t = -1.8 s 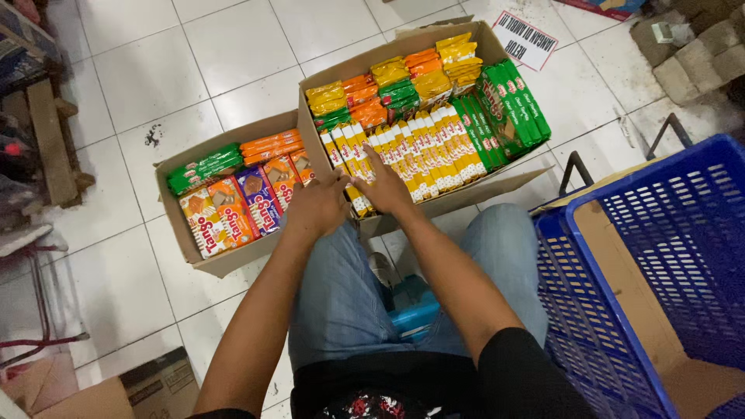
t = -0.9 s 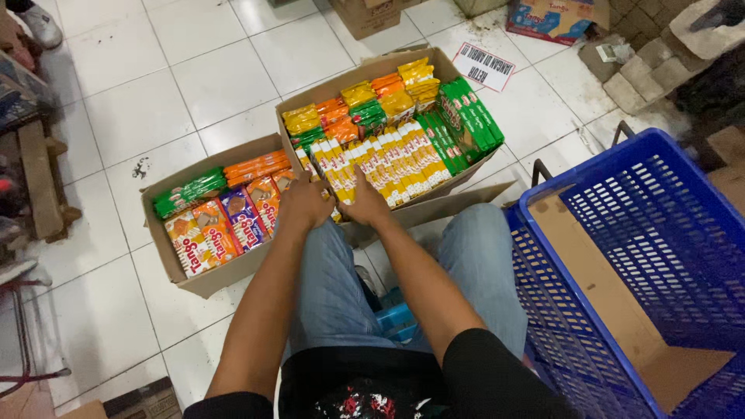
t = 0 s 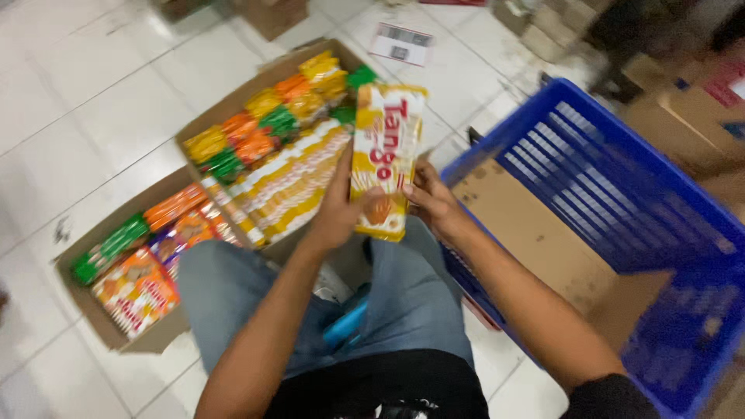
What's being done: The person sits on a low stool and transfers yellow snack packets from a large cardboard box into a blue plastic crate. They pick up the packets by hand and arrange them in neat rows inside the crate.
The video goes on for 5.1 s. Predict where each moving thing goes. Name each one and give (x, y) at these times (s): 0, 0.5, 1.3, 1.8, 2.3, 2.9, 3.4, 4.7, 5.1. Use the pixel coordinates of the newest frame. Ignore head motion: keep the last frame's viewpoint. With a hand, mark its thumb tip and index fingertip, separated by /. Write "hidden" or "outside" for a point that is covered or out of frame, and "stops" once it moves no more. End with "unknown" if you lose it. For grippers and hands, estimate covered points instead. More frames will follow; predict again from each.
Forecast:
stack of yellow Tango wafer packs: (387, 161) (567, 193) (459, 204) stops
left hand: (381, 188)/(352, 139) (465, 180)/(463, 148) (462, 178)/(468, 152) (459, 180)/(462, 157) (455, 191)/(452, 171) (455, 187)/(453, 170) (455, 188)/(453, 172) (462, 176)/(453, 151) (342, 201)/(325, 175)
right hand: (404, 188)/(403, 162) (567, 188)/(559, 193) (453, 207)/(466, 215) (441, 208)/(470, 219) (450, 211)/(482, 198) (496, 189)/(498, 200) (480, 193)/(483, 189) (451, 236)/(456, 237) (442, 164)/(446, 141)

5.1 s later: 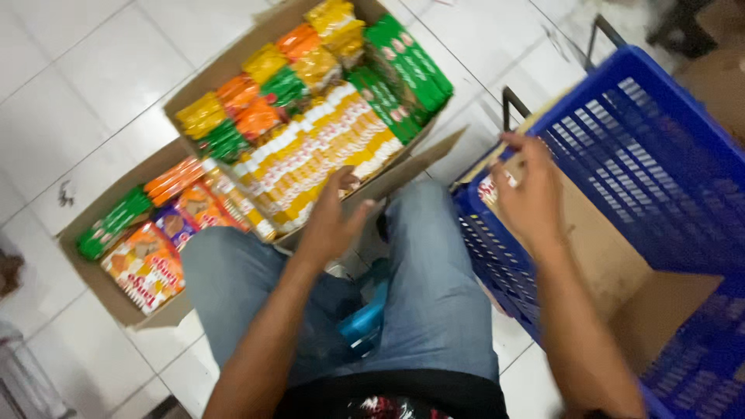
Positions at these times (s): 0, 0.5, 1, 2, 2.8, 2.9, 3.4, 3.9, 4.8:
thin stack of yellow Tango wafer packs: (239, 203) (243, 185) (251, 182) (549, 201) (490, 203) (486, 202) (499, 190) stops
left hand: (369, 201)/(351, 167) (233, 222)/(223, 183) (220, 220)/(211, 179) (444, 234)/(454, 210) (494, 238)/(506, 210) (497, 240)/(505, 215) (492, 230)/(494, 222) (489, 233)/(498, 219) (270, 224)/(259, 205)
right hand: (496, 164)/(505, 136) (269, 225)/(272, 191) (256, 205)/(261, 189) (550, 203)/(560, 197) (484, 212)/(507, 205) (477, 210)/(509, 199) (507, 212)/(503, 215) (537, 286)/(532, 266) (377, 203)/(379, 181)

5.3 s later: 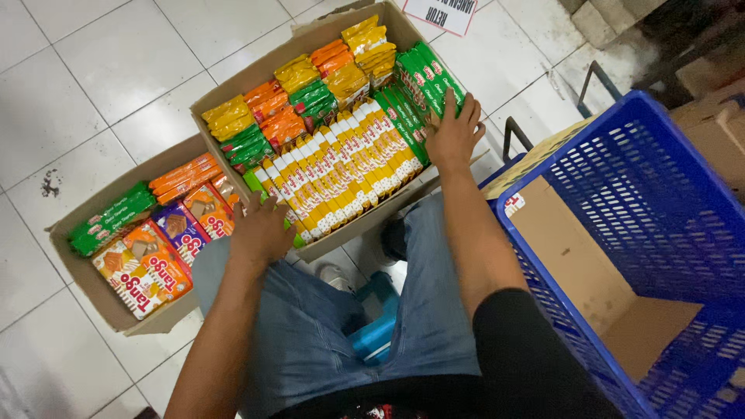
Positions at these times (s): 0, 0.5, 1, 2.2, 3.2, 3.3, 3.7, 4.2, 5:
bunch of yellow Tango snack packets: (229, 118) (229, 118) (229, 118) (238, 110) (330, 142) (397, 148) (659, 183) (566, 239) (521, 241)
left hand: (296, 228)/(286, 212) (312, 221)/(308, 202) (312, 225)/(307, 209) (236, 121)/(233, 121) (315, 119)/(311, 121) (389, 132)/(382, 132) (683, 237)/(673, 169) (575, 242)/(562, 235) (569, 234)/(561, 231)
right hand: (430, 128)/(450, 93) (381, 147)/(391, 130) (383, 153)/(388, 133) (385, 145)/(380, 131) (359, 207)/(393, 118) (388, 224)/(443, 119) (627, 207)/outside (561, 235)/(582, 240) (518, 238)/(530, 245)

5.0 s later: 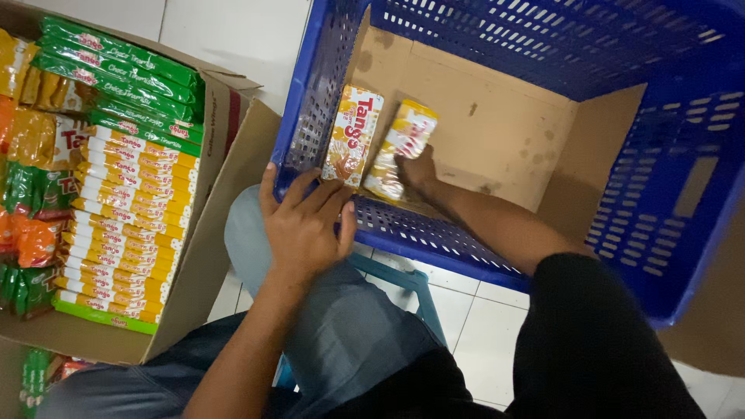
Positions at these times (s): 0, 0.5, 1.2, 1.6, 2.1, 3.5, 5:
bunch of yellow Tango snack packets: (400, 149) (385, 148) stops
bunch of yellow Tango snack packets: (44, 139) (44, 139) (44, 139) (44, 139) (44, 139) (25, 144) outside
left hand: (352, 203)/(350, 195) (350, 204)/(350, 195) (339, 231)/(341, 224) (130, 306)/(110, 282) (137, 306)/(123, 298) (129, 312)/(110, 273) (9, 327)/outside
right hand: (394, 150)/(418, 142) (369, 173)/(407, 141) (388, 125)/(400, 117) (116, 238)/(93, 219) (128, 289)/(121, 265) (39, 188)/outside outside

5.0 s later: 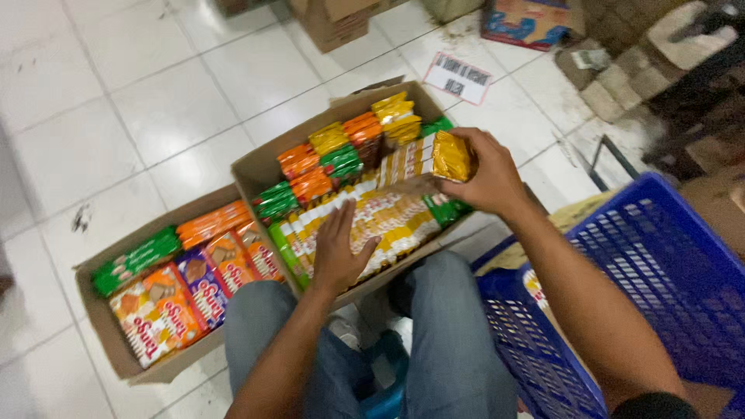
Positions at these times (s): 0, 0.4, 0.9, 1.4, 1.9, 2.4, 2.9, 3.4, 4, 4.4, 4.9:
bunch of yellow Tango snack packets: (426, 162) (572, 288) (649, 319) (557, 350) (548, 333) (563, 332) stops
left hand: (379, 234)/(353, 198) (582, 318)/(562, 244) (582, 319)/(583, 310) (578, 322)/(582, 314) (579, 323)/(581, 317) (581, 321)/(577, 310) (547, 343)/(548, 307) (336, 222)/(334, 211) (331, 150)/(326, 138) (315, 143)/(315, 137) (318, 146)/(322, 137)
right hand: (439, 182)/(449, 131) (658, 306)/(714, 240) (679, 322)/(680, 321) (568, 346)/(574, 354) (545, 337)/(567, 338) (572, 332)/(578, 326) (530, 289)/(515, 261) (385, 268)/(385, 260) (391, 253)/(399, 252) stops

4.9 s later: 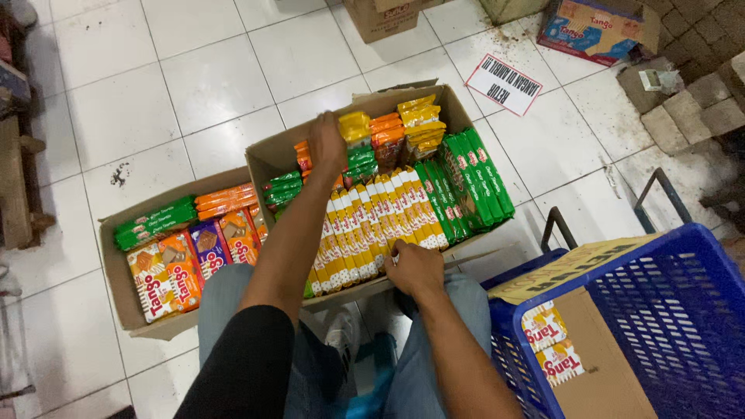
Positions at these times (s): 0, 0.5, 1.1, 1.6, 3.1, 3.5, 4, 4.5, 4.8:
bunch of yellow Tango snack packets: (353, 128) (352, 108) (514, 306) outside (579, 415) (580, 408) stops
left hand: (330, 136)/(336, 126) (318, 74)/(324, 75) (518, 252)/(522, 250) (575, 335)/(575, 288) (547, 317)/(560, 300) (555, 317)/(566, 298) (497, 297)/(511, 292) (409, 302)/(415, 295) (402, 193)/(405, 189)
right hand: (387, 256)/(396, 257) (397, 256)/(399, 247) (481, 332)/(570, 286) (722, 418)/(738, 414) (539, 405)/outside outside/(572, 417) (534, 320)/(544, 301) (411, 271)/(421, 255) (422, 253)/(432, 244)

